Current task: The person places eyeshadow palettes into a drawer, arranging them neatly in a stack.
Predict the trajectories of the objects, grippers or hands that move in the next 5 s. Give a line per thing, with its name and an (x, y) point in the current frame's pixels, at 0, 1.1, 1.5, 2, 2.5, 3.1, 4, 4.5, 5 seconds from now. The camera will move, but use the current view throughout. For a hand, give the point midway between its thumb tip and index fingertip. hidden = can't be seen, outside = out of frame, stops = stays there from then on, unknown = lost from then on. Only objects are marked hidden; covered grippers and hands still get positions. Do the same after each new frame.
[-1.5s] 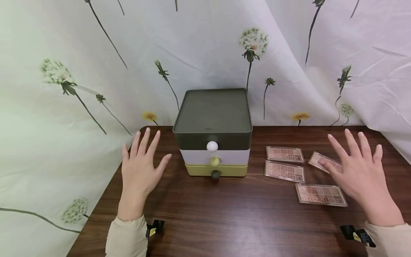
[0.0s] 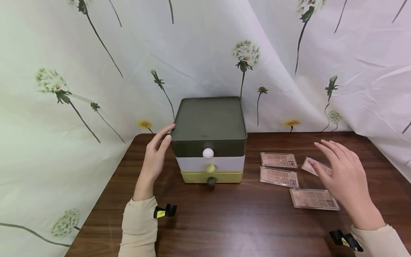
dark green drawer with white knob: (209, 148) (209, 148) (209, 148) (209, 148) (208, 149) (209, 156) (209, 170) (209, 176) (209, 176)
right hand: (303, 152) (233, 158) (208, 156) (199, 156) (198, 157) (199, 169) (200, 190) (198, 198) (203, 200)

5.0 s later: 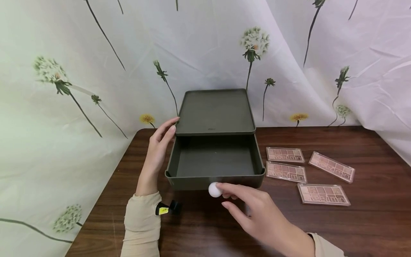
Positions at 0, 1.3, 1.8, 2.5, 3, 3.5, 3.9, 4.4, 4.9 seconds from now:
eyeshadow palette: (324, 195) (324, 195) (324, 195) (322, 195) (320, 192) (316, 182) (310, 173) (284, 155) (247, 145)
right hand: (212, 195) (301, 190) (308, 193) (307, 196) (304, 192) (299, 183) (295, 174) (272, 155) (234, 148)

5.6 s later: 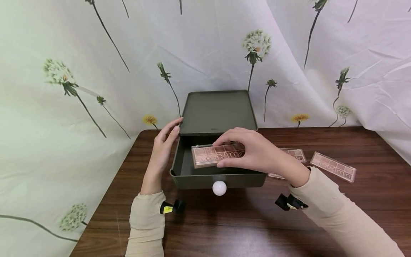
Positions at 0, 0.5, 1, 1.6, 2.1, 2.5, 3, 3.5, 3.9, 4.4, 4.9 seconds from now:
eyeshadow palette: (220, 155) (219, 163) stops
eyeshadow palette: (277, 176) (277, 176) (277, 176) (277, 176) (277, 176) (277, 176) (277, 176) (284, 170) (284, 170) (282, 165) (277, 156)
right hand: (207, 157) (206, 165) (208, 167) (229, 154) (269, 155) (282, 162) (282, 167) (280, 173) (277, 173) (279, 167) (282, 158)

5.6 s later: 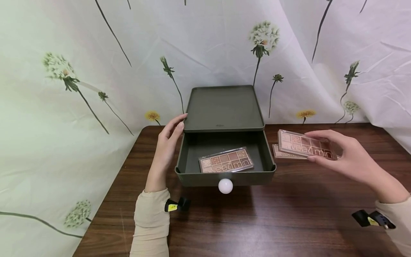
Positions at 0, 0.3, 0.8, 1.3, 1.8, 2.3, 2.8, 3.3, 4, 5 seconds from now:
eyeshadow palette: (308, 146) (307, 145) (293, 149) (258, 152) (231, 152) (224, 158) stops
right hand: (300, 148) (297, 148) (282, 152) (248, 154) (223, 156) (214, 162) (216, 163) (227, 156) (286, 148) (323, 153)

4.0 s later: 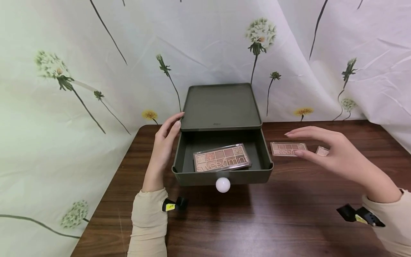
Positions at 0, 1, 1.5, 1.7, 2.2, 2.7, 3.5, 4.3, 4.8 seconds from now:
eyeshadow palette: (324, 152) (324, 152) (324, 152) (324, 152) (332, 159) (333, 159) (329, 152) (310, 147) (288, 148)
right hand: (284, 146) (321, 151) (323, 154) (321, 154) (316, 157) (316, 156) (313, 150) (293, 146) (270, 147)

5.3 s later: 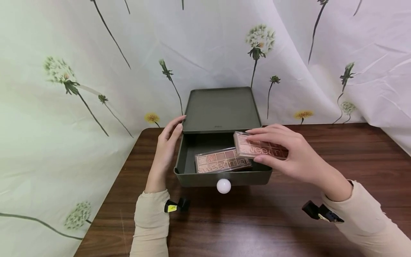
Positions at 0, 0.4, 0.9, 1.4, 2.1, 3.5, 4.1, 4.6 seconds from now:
eyeshadow palette: (262, 146) (238, 147) (224, 153) (222, 159) (225, 157) stops
right hand: (243, 150) (218, 153) (204, 160) (204, 165) (219, 155) (282, 143) (286, 148) (280, 151)

